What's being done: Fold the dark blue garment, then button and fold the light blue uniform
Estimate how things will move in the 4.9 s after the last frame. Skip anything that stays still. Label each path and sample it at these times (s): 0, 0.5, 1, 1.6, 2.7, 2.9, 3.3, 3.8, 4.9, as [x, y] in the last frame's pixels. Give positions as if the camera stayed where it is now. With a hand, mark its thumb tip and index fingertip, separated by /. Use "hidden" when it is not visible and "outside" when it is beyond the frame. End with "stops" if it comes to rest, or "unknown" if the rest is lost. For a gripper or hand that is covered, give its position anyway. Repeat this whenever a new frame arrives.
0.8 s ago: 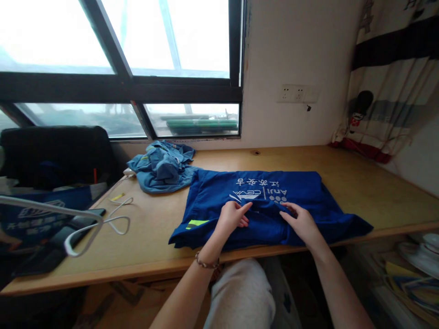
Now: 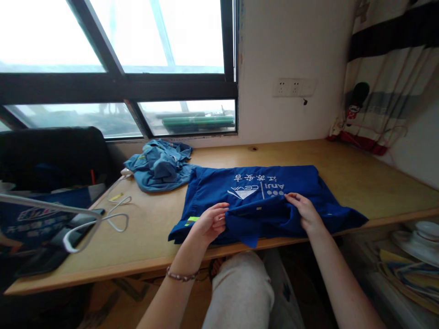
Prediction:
dark blue shirt with white logo: [259, 200] [259, 198] [259, 198] [260, 198] [257, 200] [258, 200] [268, 188] [283, 200] [320, 184]
left hand: [229, 210]/[229, 206] [239, 213]/[239, 199] [255, 231]/[259, 218] [248, 222]/[255, 218] [216, 232]/[213, 211] [206, 234]/[205, 214] [212, 201]/[212, 189] [230, 183]/[231, 174] [239, 193]/[242, 190]
right hand: [285, 197]/[286, 197] [279, 205]/[273, 200] [275, 210]/[269, 204] [281, 226]/[282, 220] [312, 212]/[307, 198] [321, 212]/[314, 199] [320, 211]/[315, 199] [281, 220]/[289, 224] [307, 195]/[308, 185]

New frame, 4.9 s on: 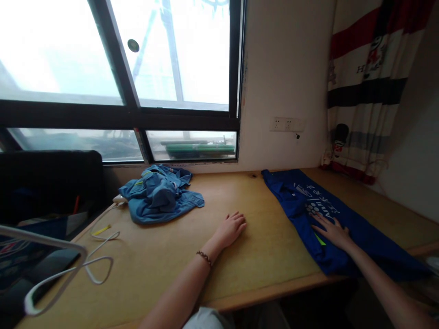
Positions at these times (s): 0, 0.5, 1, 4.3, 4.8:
dark blue shirt with white logo: [326, 215] [332, 207] [322, 200] stops
light blue uniform shirt with yellow stripe: [160, 194] [160, 194] [165, 193] hidden [231, 234]
left hand: [246, 225]/[248, 221] [247, 225]/[250, 221] [208, 207]/[203, 201] [212, 244]/[213, 228] [192, 269]/[199, 255]
right hand: [315, 226]/[313, 215] [326, 223]/[324, 210] [315, 190]/[313, 190] unknown

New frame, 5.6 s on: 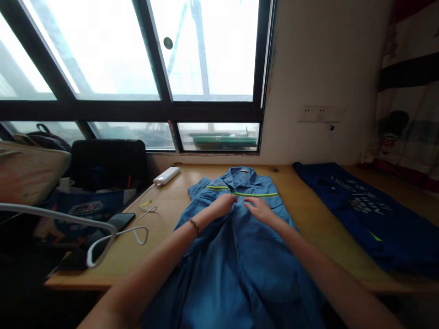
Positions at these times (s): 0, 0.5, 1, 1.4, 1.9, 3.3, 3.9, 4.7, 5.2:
light blue uniform shirt with yellow stripe: [240, 242] [240, 232] [239, 232] stops
left hand: [231, 205]/[235, 207] [236, 196]/[237, 194] [236, 200]/[241, 201] [238, 201]/[237, 198] [236, 196]/[240, 193] [234, 191]/[232, 191] stops
right hand: [244, 205]/[243, 203] [243, 202]/[244, 196] [238, 203]/[240, 198] [242, 205]/[242, 198] [244, 205]/[243, 194] [242, 193]/[244, 190] [241, 193]/[241, 191] [238, 192]/[236, 191] [235, 195]/[236, 192]

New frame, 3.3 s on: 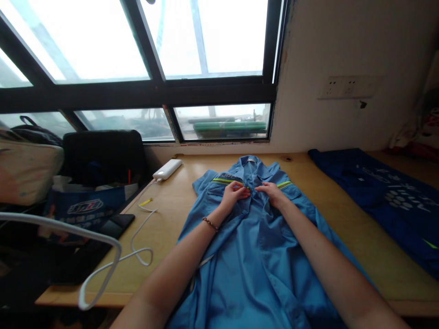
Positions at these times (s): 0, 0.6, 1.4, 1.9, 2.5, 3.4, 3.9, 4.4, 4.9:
left hand: [246, 188]/[243, 187] [246, 187]/[244, 187] [248, 190]/[247, 189] [247, 188]/[245, 188] [242, 187]/[239, 183] [248, 191]/[245, 179] [251, 199]/[253, 181] [247, 209]/[248, 208] [259, 204]/[254, 204]
right hand: [255, 190]/[257, 186] [255, 190]/[255, 187] [251, 189]/[248, 188] [248, 192]/[248, 188] [247, 192]/[245, 181] [251, 212]/[252, 207] [260, 205]/[256, 206] [267, 197]/[259, 194] [260, 201]/[259, 203]

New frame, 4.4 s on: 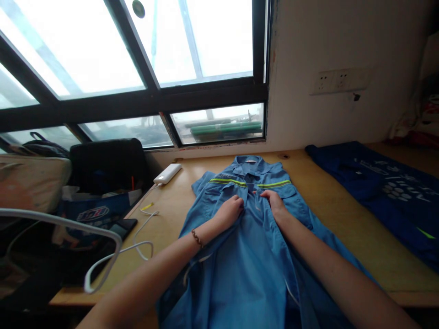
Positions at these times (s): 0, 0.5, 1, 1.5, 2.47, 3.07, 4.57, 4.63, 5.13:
left hand: [242, 208]/[243, 208] [252, 203]/[248, 203] [248, 202]/[246, 203] [247, 202]/[241, 197] [248, 191]/[244, 183] [249, 212]/[245, 187] [261, 222]/[260, 221] [260, 224]/[259, 223] [256, 211]/[253, 212]
right hand: [260, 195]/[253, 193] [253, 200]/[252, 202] [252, 201]/[250, 202] [249, 204]/[249, 201] [255, 223]/[253, 217] unknown

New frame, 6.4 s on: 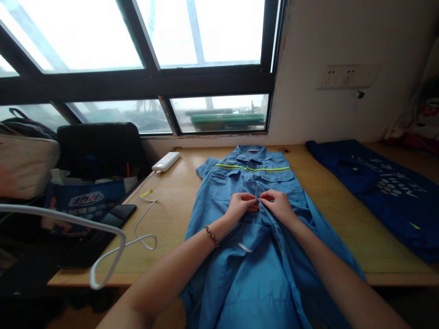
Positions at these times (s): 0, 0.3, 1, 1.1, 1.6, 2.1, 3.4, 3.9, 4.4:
light blue uniform shirt with yellow stripe: [255, 225] [255, 224] [256, 224] [257, 224] [255, 220] [254, 206] [258, 209] [255, 206] [261, 193]
left hand: [261, 200]/[258, 200] [258, 197]/[253, 197] [262, 204]/[255, 195] [262, 202]/[255, 194] [255, 198]/[258, 182] [252, 194]/[252, 177] [268, 206]/[268, 207] [264, 209]/[265, 212] unknown
right hand: [260, 199]/[258, 200] [258, 201]/[258, 202] [260, 196]/[266, 205] [261, 195]/[266, 203] [263, 210]/[261, 204] [267, 190]/[265, 189] [274, 188]/[272, 182] [259, 200]/[258, 197] [278, 181]/[275, 178]

